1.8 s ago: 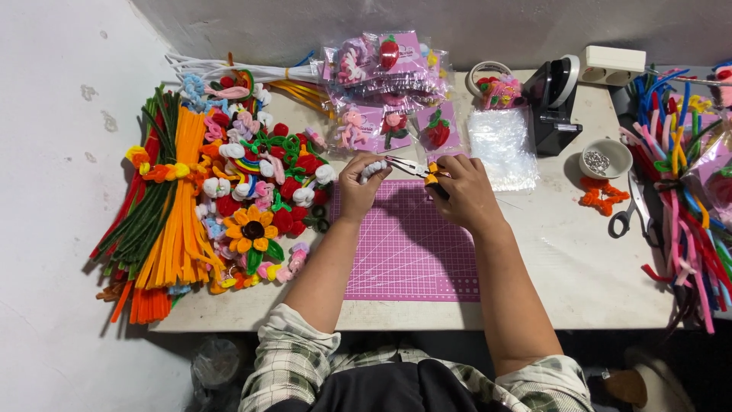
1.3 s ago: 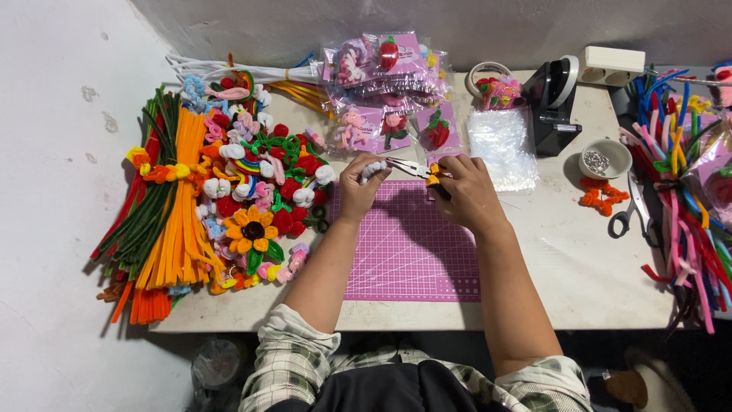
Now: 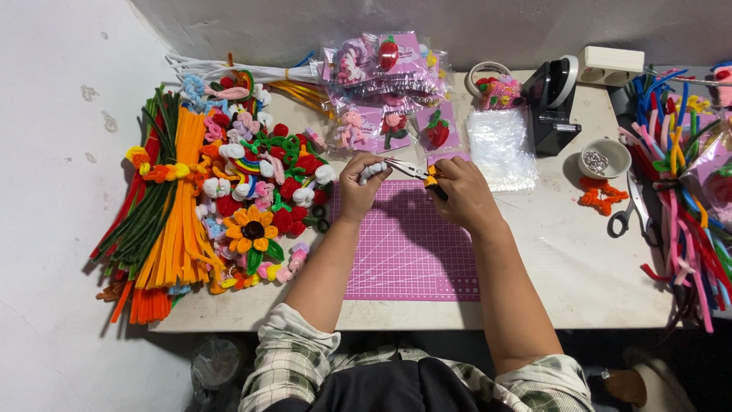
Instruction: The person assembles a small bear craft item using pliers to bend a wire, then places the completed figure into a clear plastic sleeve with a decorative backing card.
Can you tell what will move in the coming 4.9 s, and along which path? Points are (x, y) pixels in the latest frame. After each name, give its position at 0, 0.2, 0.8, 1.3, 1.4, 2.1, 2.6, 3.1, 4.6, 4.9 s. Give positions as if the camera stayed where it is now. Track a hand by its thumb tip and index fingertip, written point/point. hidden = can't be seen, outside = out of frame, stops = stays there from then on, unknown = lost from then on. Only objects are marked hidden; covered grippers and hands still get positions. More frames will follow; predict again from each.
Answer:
small white, pink and brown pipe-cleaner bear: (374, 171) (377, 167) (398, 186) (398, 188) (399, 188) (374, 169) stops
left hand: (391, 168)/(385, 161) (388, 167)/(386, 160) (413, 187)/(408, 178) (413, 189)/(408, 184) (414, 190)/(408, 185) (395, 166)/(388, 159) stops
right hand: (429, 191)/(434, 185) (421, 182)/(424, 180) (415, 188)/(417, 178) (416, 185)/(419, 184) (418, 187)/(421, 184) (429, 190)/(435, 183) (430, 190)/(437, 185) (432, 193)/(440, 187) stops

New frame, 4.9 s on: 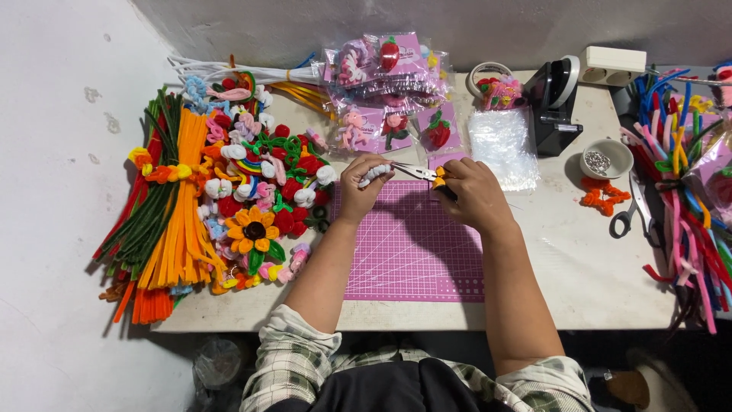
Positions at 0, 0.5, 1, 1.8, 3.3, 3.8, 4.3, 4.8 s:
needle-nose pliers with orange and black handles: (439, 177) (438, 179) (439, 180) (580, 160) (558, 181) stops
small white, pink and brown pipe-cleaner bear: (376, 173) (376, 172) (376, 174) (386, 171) (399, 188) (396, 184) (394, 182) (401, 183)
left hand: (395, 171)/(392, 164) (395, 171)/(392, 164) (395, 171)/(393, 164) (393, 169)/(389, 160) (415, 194)/(407, 168) (409, 185)/(399, 167) (408, 184)/(395, 169) (410, 180)/(397, 162)
right hand: (437, 194)/(445, 188) (436, 194)/(445, 195) (437, 197)/(445, 195) (567, 163)/(577, 173) (420, 187)/(421, 187) (421, 191)/(417, 185) (412, 182)/(413, 186) (412, 179)/(415, 168)

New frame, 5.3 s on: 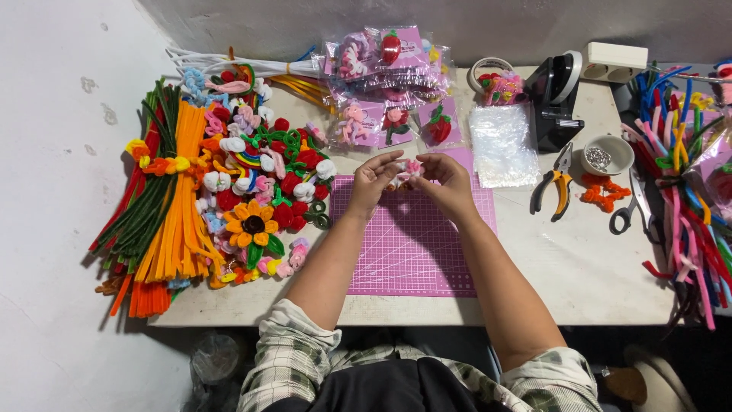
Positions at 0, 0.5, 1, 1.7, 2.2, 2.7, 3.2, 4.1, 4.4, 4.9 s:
left hand: (401, 164)/(400, 151) (406, 166)/(403, 165) (406, 170)/(402, 169) (424, 195)/(420, 177) (413, 174)/(403, 167) (412, 178)/(406, 170) (417, 178)/(406, 172) (410, 177)/(404, 154) (409, 171)/(405, 157) (397, 161)/(404, 158)
right hand: (410, 180)/(418, 155) (413, 178)/(418, 168) (428, 157)/(422, 170) (421, 173)/(425, 171) (426, 167)/(423, 149) (439, 154)/(425, 156) (426, 164)/(421, 166) (424, 172)/(424, 174) (422, 166)/(427, 176) (422, 167)/(428, 167)

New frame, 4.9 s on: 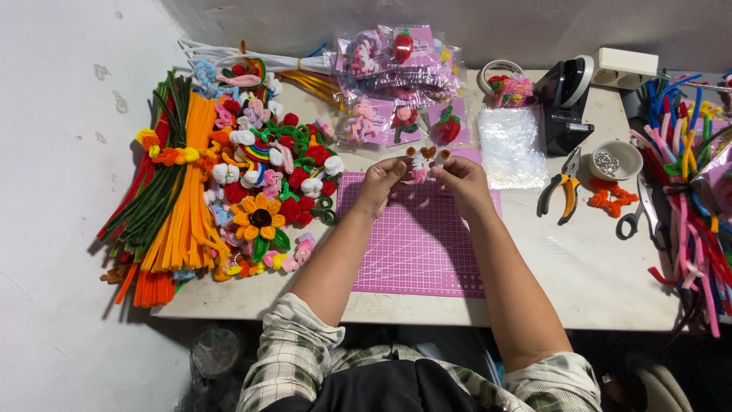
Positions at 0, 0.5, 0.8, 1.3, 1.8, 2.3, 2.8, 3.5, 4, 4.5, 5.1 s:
small white, pink and brown pipe-cleaner bear: (423, 164) (417, 163) (414, 162) (409, 161) (413, 163) (403, 164) (404, 164) (401, 165) stops
left hand: (405, 161)/(412, 158) (417, 173)/(408, 161) stops
right hand: (430, 168)/(436, 168) (417, 174)/(422, 169) (409, 176)/(415, 166) (417, 172)/(417, 166) (415, 173)/(418, 174) (416, 174)/(417, 170) (417, 174)/(420, 173) (416, 176)/(417, 171) (419, 173)/(417, 172) (415, 177)/(415, 175) (414, 179)/(415, 178)

